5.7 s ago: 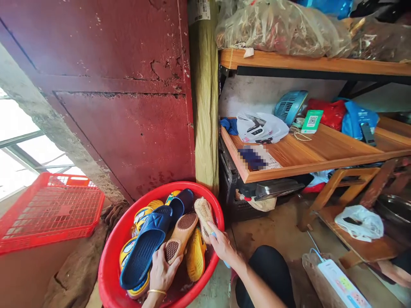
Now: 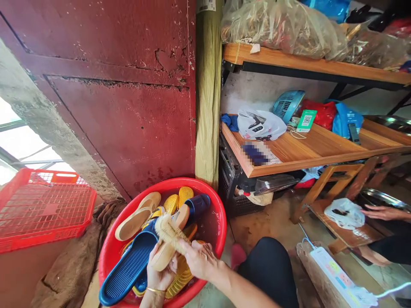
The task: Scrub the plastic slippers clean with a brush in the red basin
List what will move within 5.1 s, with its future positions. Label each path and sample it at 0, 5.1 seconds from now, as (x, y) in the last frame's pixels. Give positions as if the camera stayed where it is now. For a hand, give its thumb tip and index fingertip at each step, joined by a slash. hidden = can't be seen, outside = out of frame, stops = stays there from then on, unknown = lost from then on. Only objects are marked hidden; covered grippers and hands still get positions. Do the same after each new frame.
scrub brush with blue handle: (173, 236) (212, 213)
small peach slipper: (171, 239) (181, 215)
left hand: (166, 248)/(173, 239) (181, 224)/(179, 227)
right hand: (190, 258)/(180, 242) (220, 230)/(215, 217)

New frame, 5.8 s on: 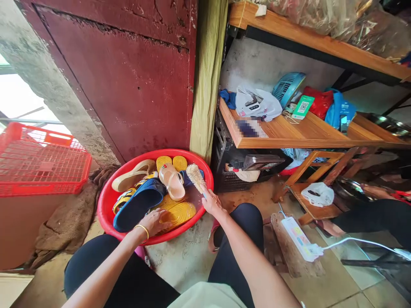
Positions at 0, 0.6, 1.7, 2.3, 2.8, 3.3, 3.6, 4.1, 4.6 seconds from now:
right hand: (204, 199)/(202, 183) (202, 208)/(199, 190) stops

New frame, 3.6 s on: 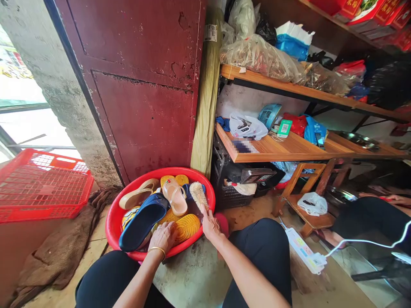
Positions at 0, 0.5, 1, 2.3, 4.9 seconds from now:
scrub brush with blue handle: (200, 199) (200, 201) (199, 201) (195, 205) (190, 217)
yellow cartoon slipper with teal insole: (184, 228) (184, 228) (181, 226) hidden (188, 211)
right hand: (206, 221)/(202, 205) (206, 221)/(202, 205) (206, 221)/(202, 205) (200, 219)/(198, 206) (201, 227)/(196, 217)

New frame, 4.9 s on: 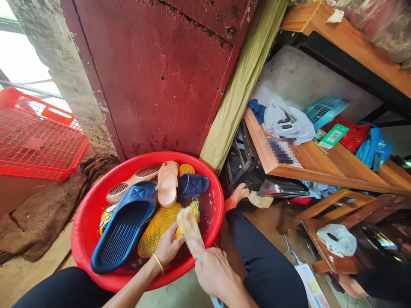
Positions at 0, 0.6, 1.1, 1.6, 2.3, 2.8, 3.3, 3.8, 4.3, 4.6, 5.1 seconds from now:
scrub brush with blue handle: (191, 234) (201, 224) (190, 220) (203, 194) (185, 223) (203, 219) (201, 224) (193, 225) (181, 222) (206, 207) (177, 225)
yellow cartoon slipper with teal insole: (189, 218) (179, 217) (181, 217) (183, 218) (176, 205) (167, 172) (158, 173) stops
yellow cartoon slipper: (158, 229) (158, 229) (158, 229) (158, 229) (158, 229) (158, 229) (172, 219) (183, 219) (182, 218) (180, 221) (178, 224)
left hand: (188, 237)/(188, 220) (177, 217)/(177, 212) unknown
right hand: (204, 255)/(199, 234) (197, 264)/(197, 238) (194, 254)/(190, 229) (213, 216)/(207, 200) (195, 256)/(187, 230) (215, 249)/(206, 229) (210, 249)/(204, 229) (206, 257)/(197, 234) (197, 249)/(187, 225) (207, 225)/(204, 209) (189, 252)/(183, 232)

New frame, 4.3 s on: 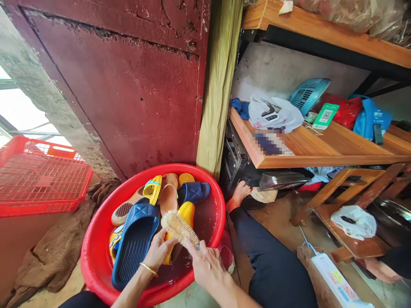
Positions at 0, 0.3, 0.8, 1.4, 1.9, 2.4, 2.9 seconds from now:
scrub brush with blue handle: (181, 232) (204, 212) (176, 235) (196, 210) (181, 248) (177, 242) (179, 236)
yellow cartoon slipper: (180, 228) (177, 233) (175, 235) (173, 238) (159, 211) (159, 220) (160, 221)
right hand: (199, 255)/(187, 233) (206, 230)/(202, 215) (190, 260)/(183, 241) (204, 235)/(198, 217) (198, 276)/(188, 255) (182, 254)/(173, 237) (178, 240)/(172, 226)

